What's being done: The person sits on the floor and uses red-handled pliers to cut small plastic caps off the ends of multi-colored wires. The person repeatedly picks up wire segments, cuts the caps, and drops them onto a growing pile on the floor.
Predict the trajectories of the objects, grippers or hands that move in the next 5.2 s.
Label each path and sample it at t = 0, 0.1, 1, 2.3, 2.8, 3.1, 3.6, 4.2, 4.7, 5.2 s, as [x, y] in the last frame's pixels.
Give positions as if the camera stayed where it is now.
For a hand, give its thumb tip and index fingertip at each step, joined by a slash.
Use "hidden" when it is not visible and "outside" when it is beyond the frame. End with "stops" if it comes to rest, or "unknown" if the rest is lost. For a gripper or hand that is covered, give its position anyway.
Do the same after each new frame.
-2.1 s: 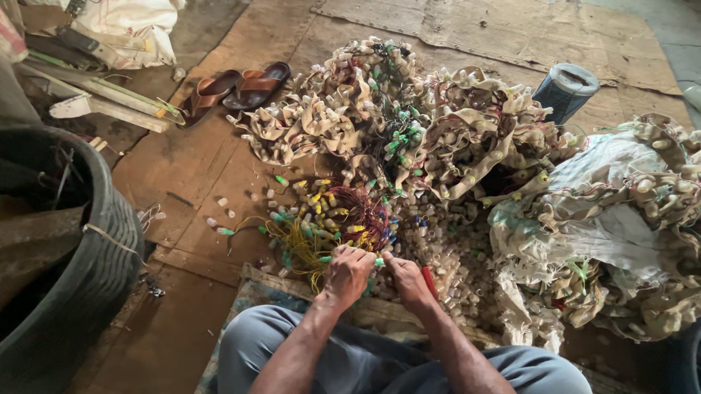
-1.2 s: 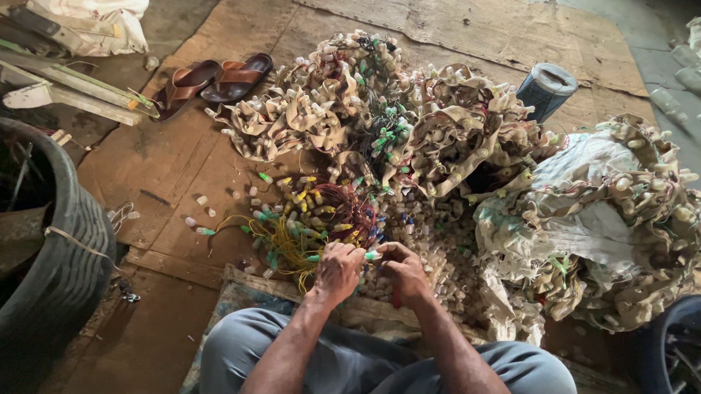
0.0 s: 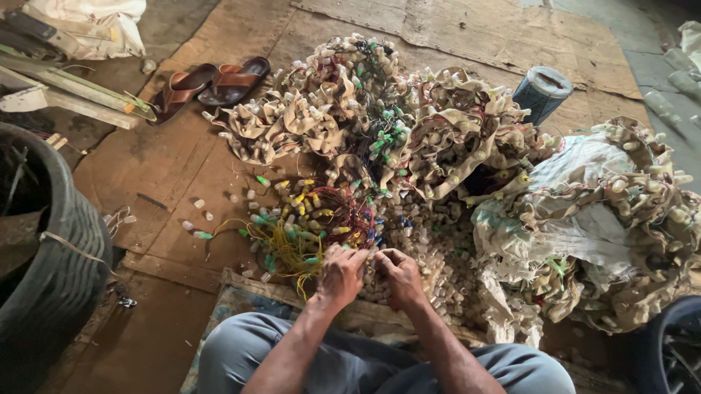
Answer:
red-handled pliers: hidden hidden [374, 275] [404, 264] [397, 271] [397, 307] stops
left hand: [362, 263]/[366, 251] [361, 265]/[365, 256] [335, 231]/[337, 232] [357, 253]/[360, 239] [358, 279]/[357, 277] [365, 275]/[366, 267] [360, 271]/[362, 265] [361, 269]/[363, 265] [357, 275]/[367, 261] [362, 270]/[368, 260]
right hand: [379, 253]/[374, 256] [385, 250]/[379, 255] [384, 304]/[381, 292] [395, 262]/[396, 272] [398, 273]/[400, 278] [378, 264]/[379, 279] [383, 280]/[381, 262] [378, 265]/[374, 266] [378, 265]/[374, 267] [383, 261]/[379, 266]

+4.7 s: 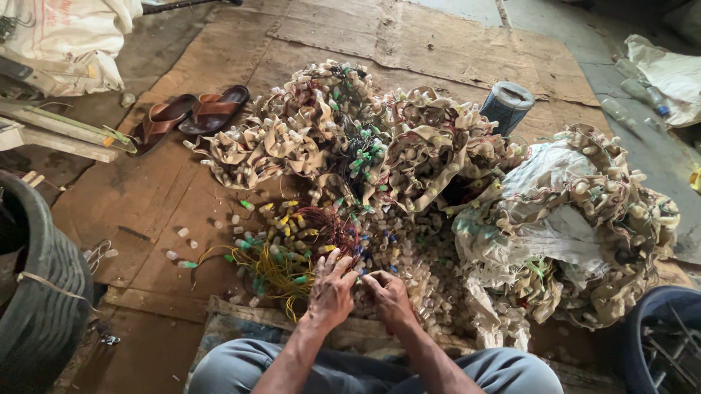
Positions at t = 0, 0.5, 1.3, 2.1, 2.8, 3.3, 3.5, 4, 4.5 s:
red-handled pliers: [387, 317] [387, 317] [387, 317] [386, 297] [379, 280] [368, 285] [368, 285] stops
left hand: [346, 288]/[355, 273] [350, 283]/[355, 272] [349, 282]/[356, 272] [348, 280]/[351, 260] [328, 254]/[331, 247] [329, 255]/[329, 247] [331, 256]/[330, 246] [323, 265]/[333, 250] [325, 267]/[334, 251]
right hand: [366, 277]/[362, 279] [370, 273]/[367, 278] [368, 273]/[364, 279] [382, 278]/[384, 281] [378, 306]/[375, 293] [382, 302]/[376, 291] [383, 299]/[376, 289] [382, 301]/[379, 295] [377, 307]/[377, 301]

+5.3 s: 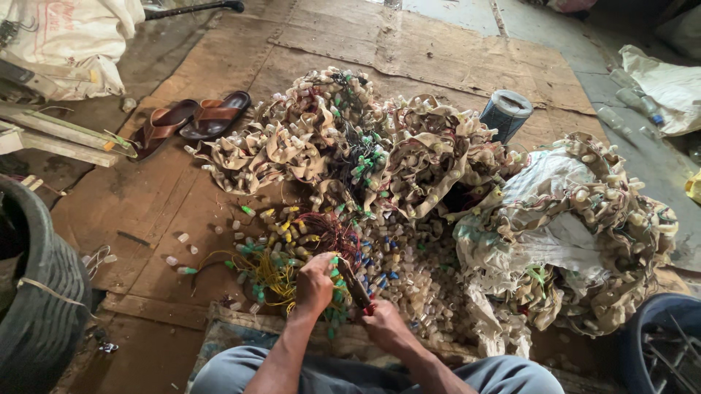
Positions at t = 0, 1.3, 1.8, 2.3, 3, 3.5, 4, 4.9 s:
red-handled pliers: [360, 295] [357, 310] [362, 307] [353, 300] [364, 304] [365, 305] [365, 302] [388, 286]
left hand: [327, 264]/[332, 253] [321, 277]/[334, 261] [325, 270]/[335, 261] [327, 263]/[327, 253] [324, 266]/[334, 259] [318, 275]/[335, 261] [319, 273]/[335, 258] [333, 263]/[332, 258]
right hand: [353, 311]/[359, 321] [353, 322]/[356, 327] [352, 314]/[360, 327] [347, 311]/[345, 315] [367, 323]/[363, 322] [358, 323]/[362, 322] [358, 318]/[358, 317] [375, 285]/[374, 292]

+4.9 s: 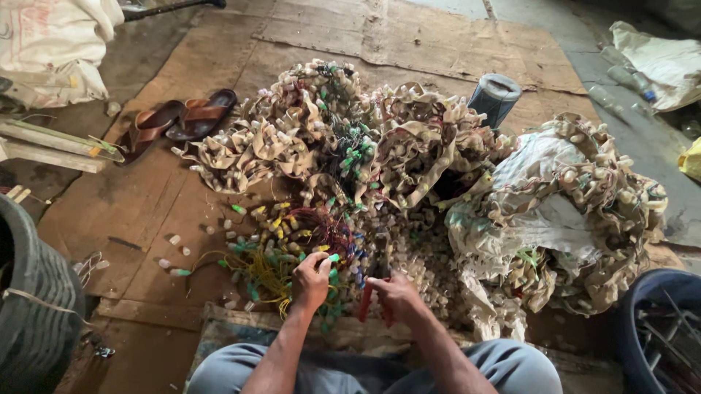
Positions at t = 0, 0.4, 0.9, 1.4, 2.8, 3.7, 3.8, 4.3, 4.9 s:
red-handled pliers: [379, 279] [393, 286] [396, 314] [396, 314] [396, 314] [396, 314] [396, 314] [388, 302] [358, 290]
bundle of yellow wires with green and yellow caps: [284, 277] [283, 278] [302, 270] [282, 277] [284, 275] [284, 275] [284, 275] [281, 274] [285, 280]
left hand: [327, 258]/[326, 254] [348, 288]/[348, 283] [324, 276]/[324, 265] [345, 291]/[351, 280] [348, 277]/[347, 271] [348, 274]/[346, 271] [348, 273]/[345, 269] [345, 269]/[343, 267] [322, 257]/[324, 259]
right hand: [370, 278]/[369, 285] [393, 294]/[396, 295] [344, 311]/[354, 298] [356, 281]/[360, 293] [375, 266]/[371, 260] [371, 264]/[367, 267] [377, 277]/[378, 280] [392, 309]/[400, 308] [381, 319]/[371, 309]

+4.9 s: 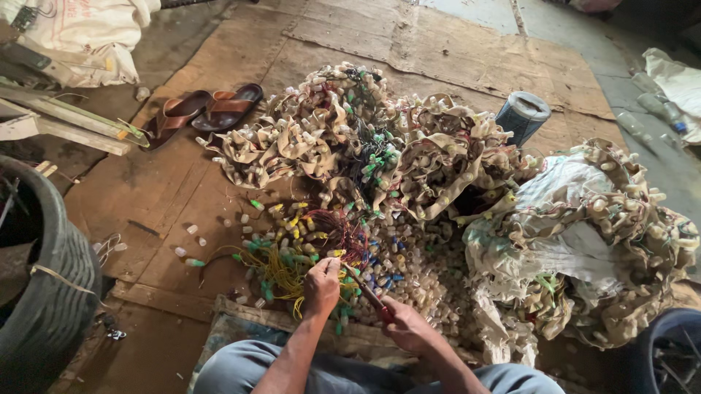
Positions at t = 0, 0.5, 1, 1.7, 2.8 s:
red-handled pliers: [371, 297] [372, 296] [372, 296] [394, 295] [419, 298]
left hand: [336, 259]/[337, 261] [343, 265]/[344, 264] [343, 266]/[344, 266] [340, 261]/[340, 258] [357, 282]/[355, 275]
right hand: [389, 327]/[380, 316] [382, 325]/[378, 314] [382, 317]/[378, 309] [383, 286]/[386, 301] [376, 279]/[369, 281]

